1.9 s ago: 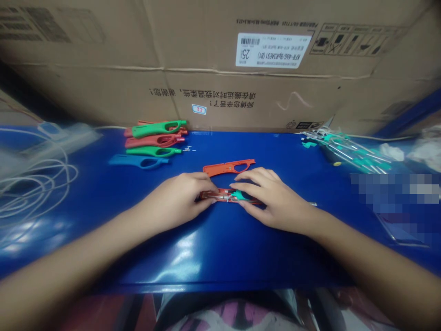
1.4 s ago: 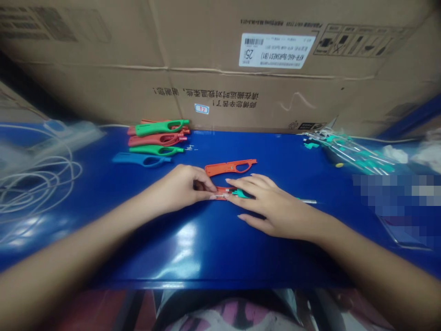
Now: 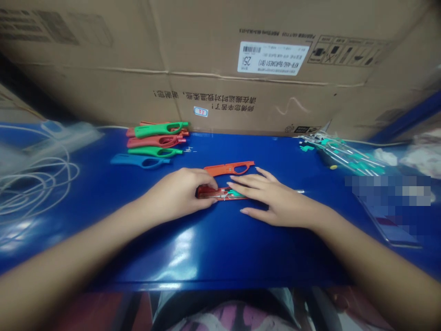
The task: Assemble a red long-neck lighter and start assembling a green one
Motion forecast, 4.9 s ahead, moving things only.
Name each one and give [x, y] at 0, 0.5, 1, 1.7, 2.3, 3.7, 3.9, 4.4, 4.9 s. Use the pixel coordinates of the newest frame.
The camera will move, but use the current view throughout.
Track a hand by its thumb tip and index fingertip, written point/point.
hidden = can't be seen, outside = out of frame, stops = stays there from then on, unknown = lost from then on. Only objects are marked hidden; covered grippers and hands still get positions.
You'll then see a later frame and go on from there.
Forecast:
red lighter body with green trigger and metal neck: [227, 194] [227, 194] [227, 194] [227, 197] [226, 197] [235, 184] [234, 185] [231, 200] [228, 190]
red lighter cover shell: [229, 168] [228, 169] [232, 173] [227, 187] [225, 192] [235, 180] [234, 183] [230, 197] [229, 188]
left hand: [216, 199]/[218, 194] [212, 174]/[213, 170] [209, 168]/[210, 168] [218, 199]/[218, 187] [212, 201]/[214, 192] [223, 189]/[219, 189] [226, 178]/[220, 197] [234, 210]/[239, 204] [226, 202]/[234, 195]
right hand: [245, 212]/[228, 186] [251, 216]/[232, 184] [256, 184]/[247, 164] [241, 193]/[239, 179] [237, 197]/[234, 186] [252, 184]/[255, 181] [253, 181]/[249, 171] [243, 204]/[238, 196] [251, 196]/[246, 186]

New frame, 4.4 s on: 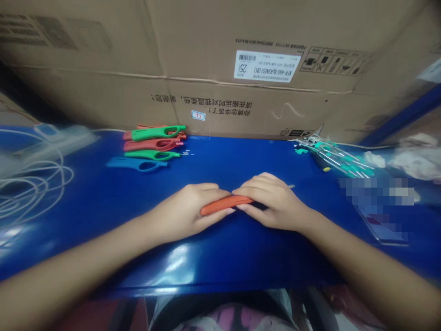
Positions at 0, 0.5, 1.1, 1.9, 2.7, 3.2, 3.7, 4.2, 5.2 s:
red lighter body with green trigger and metal neck: [229, 202] [226, 193] [226, 187] [224, 189] [221, 190] [221, 191] [229, 186] stops
red lighter cover shell: [228, 200] [226, 191] [227, 185] [224, 188] hidden hidden hidden hidden hidden
black and yellow screwdriver: [319, 160] [319, 160] [319, 160] [319, 160] [319, 160] [319, 160] [319, 160] [319, 160] [337, 139]
left hand: [232, 212]/[236, 206] [224, 204]/[232, 197] [214, 190]/[221, 185] [215, 193]/[221, 188] [225, 200]/[220, 202] [225, 201]/[223, 195] [220, 193]/[223, 182] [217, 186]/[220, 181] [218, 189]/[223, 189]
right hand: [240, 207]/[235, 199] [248, 198]/[243, 189] [247, 198]/[242, 177] [249, 194]/[248, 193] [248, 195]/[256, 199] [247, 195]/[253, 197] [254, 187]/[259, 185] [355, 145]/[358, 150] [327, 146]/[328, 141]

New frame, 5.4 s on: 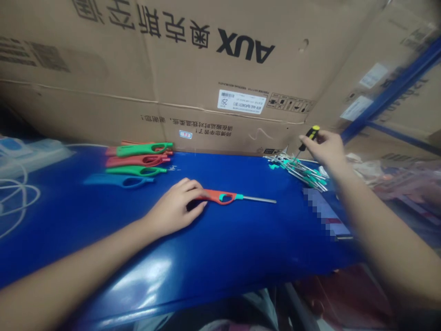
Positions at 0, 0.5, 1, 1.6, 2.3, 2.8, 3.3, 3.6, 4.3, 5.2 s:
red lighter body with green trigger and metal neck: [214, 196] [215, 195] [217, 201] [234, 215] stops
black and yellow screwdriver: [306, 143] [205, 160] [188, 160] [233, 182] [239, 178] stops
small silver screw: hidden hidden [174, 169] [215, 203] [217, 205] [218, 205] [219, 204] [218, 206] [215, 203] [215, 199]
left hand: [205, 202]/[212, 199] [204, 202]/[211, 190] [201, 204]/[212, 199] [219, 215]/[220, 201] [210, 195]/[217, 195] [215, 209]/[217, 199] [216, 207]/[218, 198] [217, 211]/[218, 202] [214, 200]/[215, 201] [214, 199]/[216, 201]
right hand: [301, 137]/[307, 143] [204, 159]/[207, 159] [203, 153]/[205, 155] [248, 166]/[248, 174] [255, 164]/[255, 173] [256, 165]/[257, 174] [256, 164]/[257, 173] [255, 166]/[256, 174] [253, 165]/[255, 176] [257, 164]/[255, 174]

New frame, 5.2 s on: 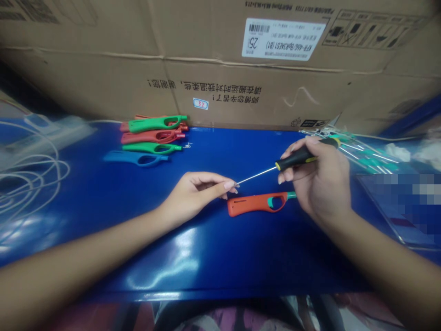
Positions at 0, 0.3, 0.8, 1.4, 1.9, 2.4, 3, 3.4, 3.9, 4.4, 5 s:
black and yellow screwdriver: [288, 162] [289, 162] [289, 162] [290, 162] [291, 162] [289, 163] [290, 169] [286, 164] [276, 171] [269, 177] [264, 177]
small silver screw: [235, 185] [235, 185] [236, 185] [236, 186] [236, 185] [236, 187] [239, 196] [238, 198] [232, 209] [228, 212] [227, 213]
left hand: [235, 184]/[236, 186] [235, 184]/[236, 185] [236, 187]/[239, 187] [235, 187]/[240, 187] [237, 194]/[242, 192] [237, 196]/[241, 195] [240, 201]/[241, 201] [241, 204]/[243, 206] [231, 197]/[242, 189] [229, 200]/[243, 194] [225, 202]/[242, 195]
right hand: [305, 136]/[299, 152] [306, 136]/[299, 153] [307, 135]/[299, 152] [308, 136]/[299, 152] [310, 136]/[301, 152] [305, 138]/[298, 152] [299, 146]/[294, 159] [277, 177]/[313, 125] [264, 183]/[304, 128] [257, 191]/[288, 141] [252, 196]/[280, 145]

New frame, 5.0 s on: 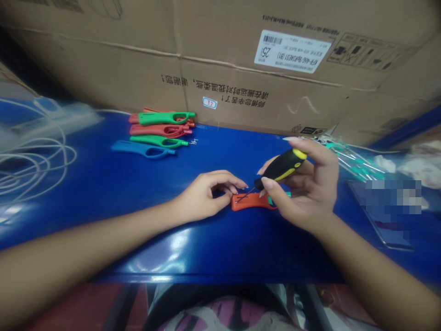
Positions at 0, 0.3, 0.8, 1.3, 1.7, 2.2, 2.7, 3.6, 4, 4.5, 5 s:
black and yellow screwdriver: [273, 172] [272, 173] [270, 174] [269, 172] [257, 168] [262, 171] [260, 168] [264, 174] [263, 171] [267, 177] [260, 170]
left hand: [230, 196]/[247, 190] [233, 215]/[255, 194] [238, 211]/[252, 196] [239, 213]/[250, 198] stops
right hand: [259, 189]/[290, 145] [261, 187]/[289, 144] [260, 187]/[293, 143] [256, 182]/[272, 141] [254, 176]/[247, 133] [260, 174]/[254, 132] [271, 164]/[252, 137] [271, 167]/[261, 139] [277, 165]/[254, 140] [262, 178]/[257, 156] [272, 166]/[256, 140]

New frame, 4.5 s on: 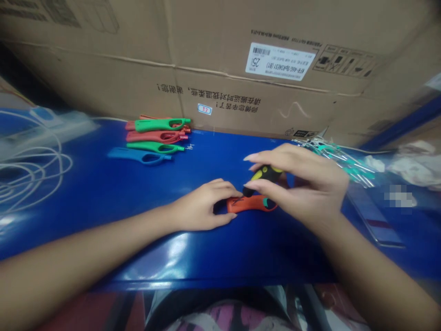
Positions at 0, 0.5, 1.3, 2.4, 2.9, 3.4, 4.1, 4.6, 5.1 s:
right hand: [253, 181]/[246, 161] [262, 170]/[245, 146] [251, 177]/[248, 152] [248, 191]/[247, 169] [265, 176]/[247, 146] [252, 183]/[247, 159] [253, 183]/[246, 166] [251, 178]/[241, 167] [254, 181]/[235, 156]

